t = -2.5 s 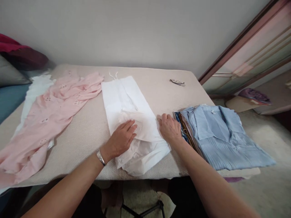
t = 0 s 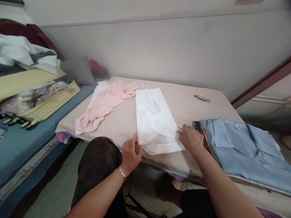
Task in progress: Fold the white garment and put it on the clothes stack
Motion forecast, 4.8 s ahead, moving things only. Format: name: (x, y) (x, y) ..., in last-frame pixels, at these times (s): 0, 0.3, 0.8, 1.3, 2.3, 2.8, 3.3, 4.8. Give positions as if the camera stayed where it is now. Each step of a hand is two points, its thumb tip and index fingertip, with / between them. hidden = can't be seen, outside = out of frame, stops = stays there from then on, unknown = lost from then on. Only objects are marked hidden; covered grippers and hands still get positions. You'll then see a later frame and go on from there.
left hand: (140, 146)/(138, 143) (142, 143)/(139, 140) (139, 145)/(141, 141) (150, 138)/(149, 138) (160, 124)/(160, 123) (156, 122)/(155, 121) (161, 125)/(159, 126) (143, 142)/(143, 141)
right hand: (178, 132)/(181, 131) (154, 140)/(151, 138) (156, 137)/(153, 138) (161, 133)/(159, 130) (177, 110)/(176, 117) (166, 121)/(164, 116) (171, 112)/(167, 114) (156, 138)/(158, 141)

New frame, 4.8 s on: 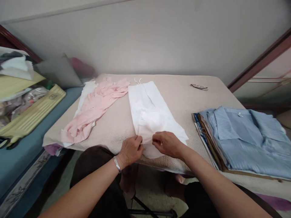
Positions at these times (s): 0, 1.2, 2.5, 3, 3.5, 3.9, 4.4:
white collared shirt: (152, 117) (153, 116) (153, 119) (151, 119) (152, 142) (149, 114) (148, 113)
left hand: (140, 146)/(141, 144) (148, 147)/(150, 140) (136, 157)/(147, 147) (138, 151)/(143, 151) (121, 162)/(130, 161) (131, 103)/(132, 108) (135, 103)/(136, 103)
right hand: (155, 140)/(157, 143) (153, 142)/(153, 136) (186, 151)/(177, 136) (182, 138)/(176, 137) (196, 162)/(187, 158) (167, 97)/(164, 105) (164, 111)/(163, 110)

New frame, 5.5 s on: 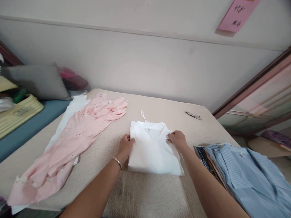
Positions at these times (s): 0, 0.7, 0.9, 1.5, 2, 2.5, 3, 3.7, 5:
white collared shirt: (153, 149) (152, 149) (152, 149) (154, 150) (152, 148) (153, 147) (153, 147) (154, 148) (153, 157)
left hand: (134, 139)/(133, 138) (148, 147)/(145, 137) (150, 156)/(145, 143) (133, 131)/(130, 129) (131, 130)/(131, 126) (147, 149)/(142, 137) (139, 152)/(137, 148) (136, 161)/(133, 154) (152, 158)/(145, 143)
right hand: (170, 136)/(170, 137) (152, 134)/(159, 125) (147, 133)/(151, 125) (171, 136)/(173, 137) (170, 132)/(170, 133) (153, 145)/(159, 135) (181, 158)/(181, 157) (176, 164)/(174, 160) (161, 168)/(166, 152)

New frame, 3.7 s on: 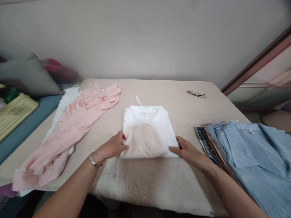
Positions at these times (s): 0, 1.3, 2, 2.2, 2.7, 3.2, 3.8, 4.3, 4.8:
white collared shirt: (148, 133) (147, 141) stops
left hand: (128, 146)/(125, 140) (145, 143)/(138, 128) (146, 139)/(141, 126) (152, 157)/(148, 140) (150, 160)/(143, 139) (149, 161)/(141, 141) (120, 201)/(117, 180) outside/(122, 197) (155, 198)/(155, 173)
right hand: (171, 147)/(169, 143) (155, 152)/(161, 136) (153, 153)/(157, 139) (153, 156)/(153, 141) (157, 162)/(163, 140) (161, 161)/(166, 141) (180, 183)/(192, 168) (181, 189)/(191, 173) (172, 166)/(182, 150)

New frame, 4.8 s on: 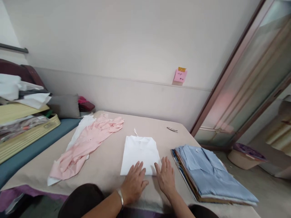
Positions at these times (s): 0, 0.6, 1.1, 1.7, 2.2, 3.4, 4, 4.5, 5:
white collared shirt: (140, 156) (140, 156) (140, 156) (140, 156) (140, 156) (141, 156) (141, 155) (142, 156) (175, 154)
left hand: (146, 183)/(146, 170) (154, 186)/(150, 165) (154, 189)/(150, 167) (151, 180)/(152, 171) (146, 169)/(146, 166) (128, 140)/(127, 141) (127, 141)/(124, 141) (132, 147)/(129, 146) (167, 142)/(160, 136)
right hand: (156, 165)/(162, 159) (144, 142)/(151, 139) (136, 142)/(140, 138) (126, 140)/(127, 135) (130, 133)/(132, 131) (152, 156)/(154, 157) (156, 152)/(158, 152) (157, 154)/(157, 156) (192, 148)/(191, 148)

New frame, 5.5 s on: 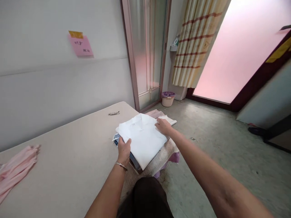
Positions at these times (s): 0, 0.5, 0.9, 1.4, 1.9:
right hand: (158, 123)/(158, 123) (155, 123)/(156, 122) (151, 118)/(155, 118) (136, 124)/(141, 118) (144, 129)/(147, 122)

